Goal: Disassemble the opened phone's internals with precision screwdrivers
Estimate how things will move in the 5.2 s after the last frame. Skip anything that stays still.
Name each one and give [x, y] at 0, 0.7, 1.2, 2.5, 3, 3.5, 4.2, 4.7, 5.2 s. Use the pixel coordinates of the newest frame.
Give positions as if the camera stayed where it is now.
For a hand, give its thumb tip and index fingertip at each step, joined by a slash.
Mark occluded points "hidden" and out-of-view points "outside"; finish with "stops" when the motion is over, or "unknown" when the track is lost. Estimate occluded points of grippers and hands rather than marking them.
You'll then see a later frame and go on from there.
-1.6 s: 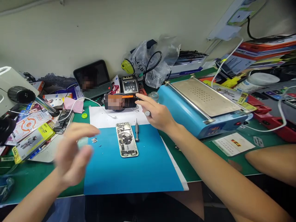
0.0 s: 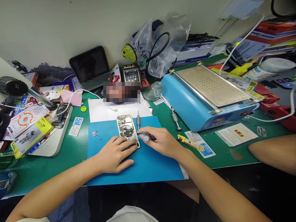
gray precision screwdriver: [148, 138] [138, 145] [148, 136] [168, 121] [162, 129] [168, 125] [158, 120] [158, 122] [162, 120]
left hand: [135, 162]/[138, 147] [135, 161]/[135, 147] [133, 159]/[135, 148] [135, 159]/[138, 146] [134, 158]/[139, 146] [134, 158]/[138, 146] [133, 155]/[137, 146] [134, 155]/[137, 146] [138, 145]/[135, 142]
right hand: [142, 135]/[138, 135] [137, 143]/[134, 145] [146, 135]/[142, 136] [161, 123]/[159, 113] [155, 129]/[152, 128] [160, 128]/[162, 113] [152, 123]/[155, 112] [153, 125]/[158, 114] [157, 122]/[166, 112]

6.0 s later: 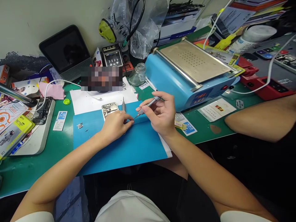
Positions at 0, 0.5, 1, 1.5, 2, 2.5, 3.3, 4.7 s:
gray precision screwdriver: [148, 106] [147, 108] [146, 108] [146, 108] [146, 110] [146, 110] [144, 110] [143, 110]
right hand: [143, 108]/[152, 95] [141, 109]/[150, 97] [141, 109]/[150, 97] [141, 109]/[149, 97] [141, 112]/[151, 99] [140, 114]/[149, 99] [138, 115]/[146, 101] [139, 115]/[146, 99]

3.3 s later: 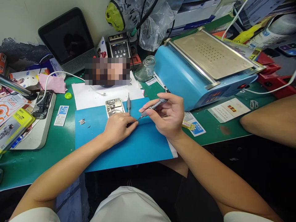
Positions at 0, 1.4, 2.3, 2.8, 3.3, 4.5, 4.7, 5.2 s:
gray precision screwdriver: [153, 107] [152, 107] [150, 105] [148, 105] [133, 118] [128, 124] [128, 124] [123, 128]
left hand: [137, 123]/[137, 125] [138, 123]/[136, 122] [124, 147]/[126, 132] [119, 140]/[125, 131] [117, 138]/[124, 132] [113, 139]/[125, 135] stops
right hand: [145, 112]/[157, 97] [146, 113]/[156, 95] [145, 111]/[156, 90] [144, 111]/[153, 91] [130, 124]/[131, 105] [126, 130]/[127, 116] [127, 131]/[126, 117] [129, 133]/[121, 125]

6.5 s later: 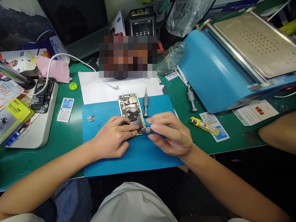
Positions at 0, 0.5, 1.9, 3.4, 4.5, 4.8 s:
gray precision screwdriver: [149, 130] [150, 130] [173, 112] [177, 104] [161, 92] [163, 93]
left hand: [126, 138]/[139, 134] [126, 138]/[139, 134] [134, 140]/[145, 129] [134, 139]/[145, 131] [144, 117]/[141, 114] [143, 117]/[141, 114]
right hand: [151, 134]/[149, 125] [155, 132]/[152, 125] [164, 116]/[184, 97] [172, 105]/[193, 86] [163, 91]/[172, 72] [163, 92]/[174, 72]

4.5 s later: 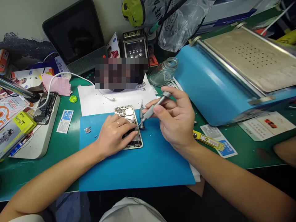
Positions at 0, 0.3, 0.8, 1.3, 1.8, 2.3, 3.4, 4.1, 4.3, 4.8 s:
right hand: [155, 107]/[162, 90] [154, 108]/[162, 91] [151, 110]/[160, 92] [150, 112]/[159, 93] [151, 112]/[160, 93] [149, 114]/[158, 95] stops

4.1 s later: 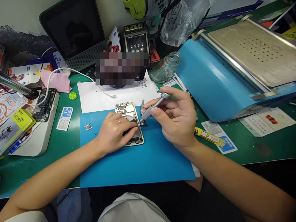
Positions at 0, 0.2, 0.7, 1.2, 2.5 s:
left hand: [137, 127]/[136, 128] [137, 128]/[136, 128] [138, 128]/[136, 129] [141, 130]/[137, 128] [59, 87]/[98, 110]

